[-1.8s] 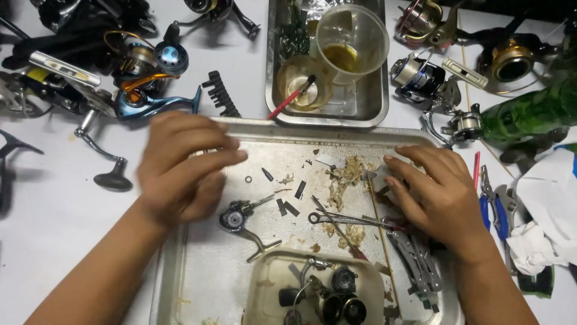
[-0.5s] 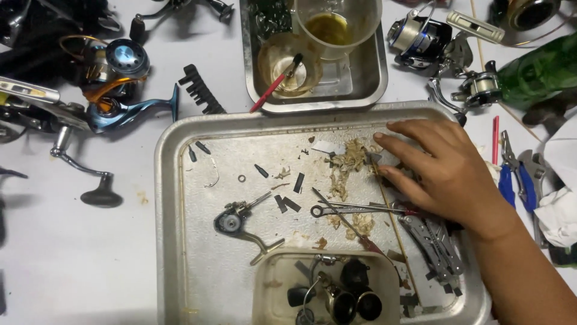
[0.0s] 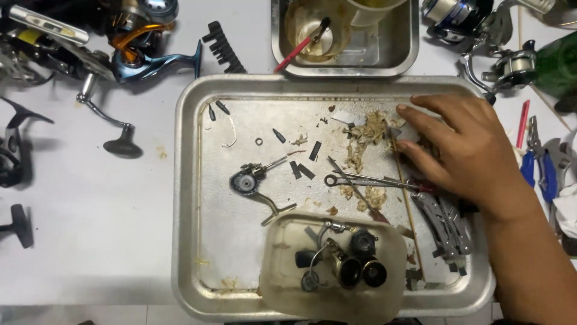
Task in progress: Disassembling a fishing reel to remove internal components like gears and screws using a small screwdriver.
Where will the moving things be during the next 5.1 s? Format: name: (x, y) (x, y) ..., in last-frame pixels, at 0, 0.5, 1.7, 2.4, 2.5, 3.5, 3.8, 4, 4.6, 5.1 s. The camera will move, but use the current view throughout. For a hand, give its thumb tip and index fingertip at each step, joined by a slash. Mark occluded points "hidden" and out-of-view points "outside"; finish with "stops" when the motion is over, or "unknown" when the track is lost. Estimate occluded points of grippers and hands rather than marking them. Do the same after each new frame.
spinning reel body with shaft and foot: (248, 182) (248, 182) (248, 182) (248, 182) (248, 182) (240, 175) (247, 115) (252, 89) (246, 126) (250, 144)
small screwdriver with red handle: (395, 183) (395, 183) (395, 183) (395, 183) (395, 183) (395, 183) (395, 183) (391, 182) (401, 177) (444, 135)
right hand: (400, 146)/(404, 113) (410, 135)/(415, 106) (432, 143)/(432, 124) (433, 133)/(432, 122) (432, 132)/(431, 121) (466, 124)/(472, 117) (412, 171)/(408, 171) (399, 186)/(397, 172) (418, 192)/(410, 181) (483, 166)/(470, 137)

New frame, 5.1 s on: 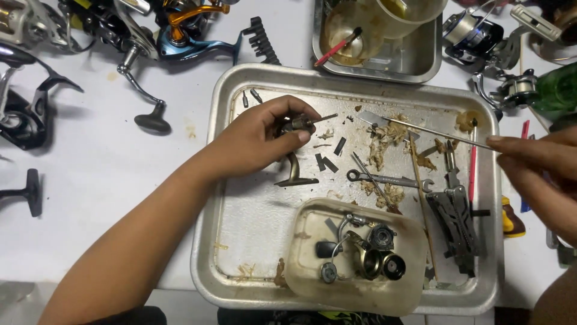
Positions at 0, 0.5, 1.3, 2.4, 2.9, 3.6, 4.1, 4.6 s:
spinning reel body with shaft and foot: (293, 129) (296, 143) (296, 145) (298, 146) (298, 144) stops
small screwdriver with red handle: (464, 141) (396, 148) (394, 153) (399, 160) (388, 155) (384, 151) (381, 149) (375, 149)
left hand: (307, 138)/(316, 121) (313, 155)/(325, 136) (313, 155)/(326, 136) (314, 157)/(329, 133) (314, 153)/(328, 124) (314, 150)/(325, 131) stops
right hand: (503, 168)/(491, 142) (425, 159)/(407, 145) (419, 161)/(404, 146) (421, 168)/(404, 158) (415, 163)/(399, 152) (394, 154)/(393, 146) (391, 150)/(391, 146) (384, 153)/(383, 146)

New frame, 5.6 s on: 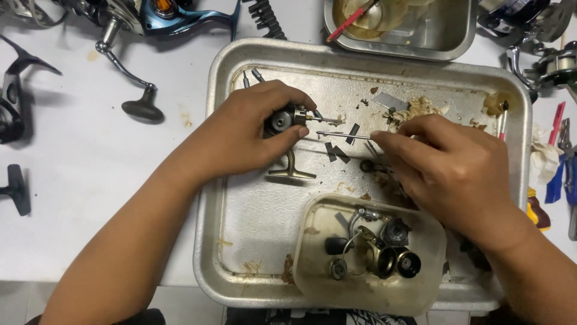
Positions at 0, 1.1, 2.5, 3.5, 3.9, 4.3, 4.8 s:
spinning reel body with shaft and foot: (286, 120) (293, 123) (307, 130) stops
left hand: (305, 132)/(315, 111) (311, 137)/(321, 112) (321, 142)/(330, 120) (323, 146)/(331, 124) stops
right hand: (380, 141)/(377, 136) (381, 141)/(375, 138) (383, 154)/(378, 140) (373, 148)/(376, 148) (373, 151)/(374, 145) (372, 155)/(370, 143) (370, 146)/(370, 144)

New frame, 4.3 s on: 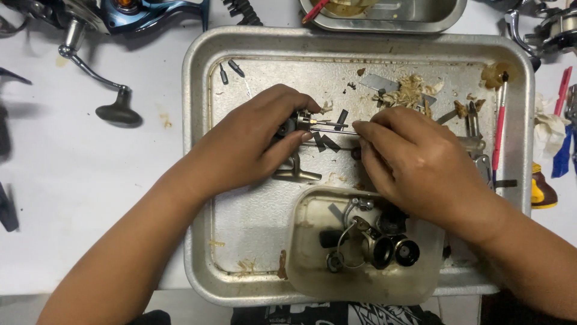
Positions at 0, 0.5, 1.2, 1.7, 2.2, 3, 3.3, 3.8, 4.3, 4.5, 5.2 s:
small screwdriver with red handle: (352, 134) (348, 132) (348, 133) (351, 133) (351, 130) (353, 117) (358, 119) (357, 119) (360, 120) (361, 119) (367, 115)
right hand: (361, 142)/(357, 129) (358, 132)/(357, 130) (356, 131)/(358, 131) (358, 134)/(360, 129) (363, 134)/(361, 126) (377, 126)/(361, 112) (376, 127)/(365, 113) (370, 121)/(370, 116) (370, 122)/(372, 113) (373, 119)/(373, 116) (378, 112)/(380, 114)

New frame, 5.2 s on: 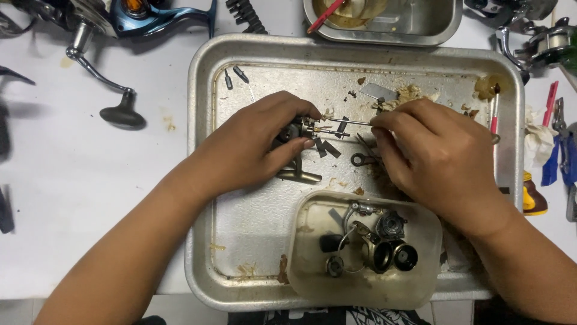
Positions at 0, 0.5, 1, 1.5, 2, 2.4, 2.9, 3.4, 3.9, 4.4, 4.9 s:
spinning reel body with shaft and foot: (296, 131) (292, 129) (289, 125) (281, 128) (281, 129) (272, 112) (262, 92) (265, 95) (274, 100) (271, 100) (260, 114)
small screwdriver with red handle: (368, 124) (377, 127) hidden hidden hidden (445, 154) stops
small metal retainer ring plate: hidden hidden hidden hidden hidden hidden (287, 89) (293, 90) (300, 96) (327, 89) (343, 115)
left hand: (310, 146)/(319, 118) (307, 147)/(319, 118) (308, 142)/(310, 111) (298, 141)/(299, 114) (300, 142)/(300, 113) (298, 125)/(296, 90) (289, 102)/(274, 68) (292, 103)/(278, 69) (297, 115)/(290, 80) (296, 113)/(291, 82) (276, 123)/(273, 97)
right hand: (378, 121)/(380, 123) (380, 129)/(382, 123) (318, 113)/(321, 119) (319, 114)/(323, 120) (329, 109)/(323, 94) (325, 91)/(314, 94) (292, 95)/(301, 94) (297, 93)/(305, 91) (305, 99)/(309, 97) (337, 94)/(342, 94) (350, 121)/(354, 114)

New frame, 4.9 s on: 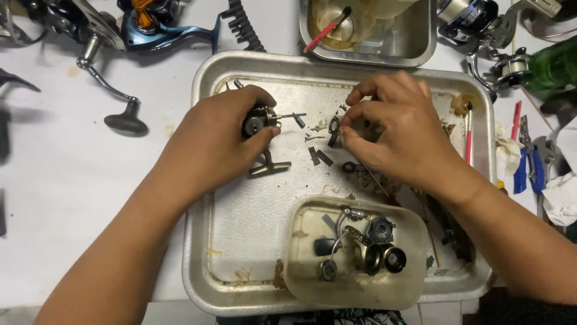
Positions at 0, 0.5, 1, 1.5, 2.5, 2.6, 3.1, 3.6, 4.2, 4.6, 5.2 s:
spinning reel body with shaft and foot: (259, 123) (253, 113) (254, 111) (243, 106) stops
small metal retainer ring plate: (334, 125) (321, 122) (312, 124) (305, 122) (294, 114) (294, 116) (307, 130) (316, 121) (386, 87) (360, 78) (354, 73)
left hand: (273, 131)/(271, 107) (266, 122)/(263, 96) (266, 119)/(260, 92) (300, 136)/(311, 102) (294, 131)/(304, 99) (294, 131)/(304, 99) (304, 140)/(312, 117) (301, 128)/(312, 111) (387, 92)/(389, 74) (355, 81)/(358, 70) (349, 85)/(353, 63)
right hand: (341, 130)/(345, 124) (330, 128)/(331, 125) (319, 130)/(320, 128) (308, 122)/(310, 124) (309, 145)/(311, 131) (313, 140)/(312, 126) (316, 137)/(323, 126) (328, 125)/(328, 125) (391, 95)/(391, 91) (397, 105)/(403, 91) (398, 117)/(402, 114)

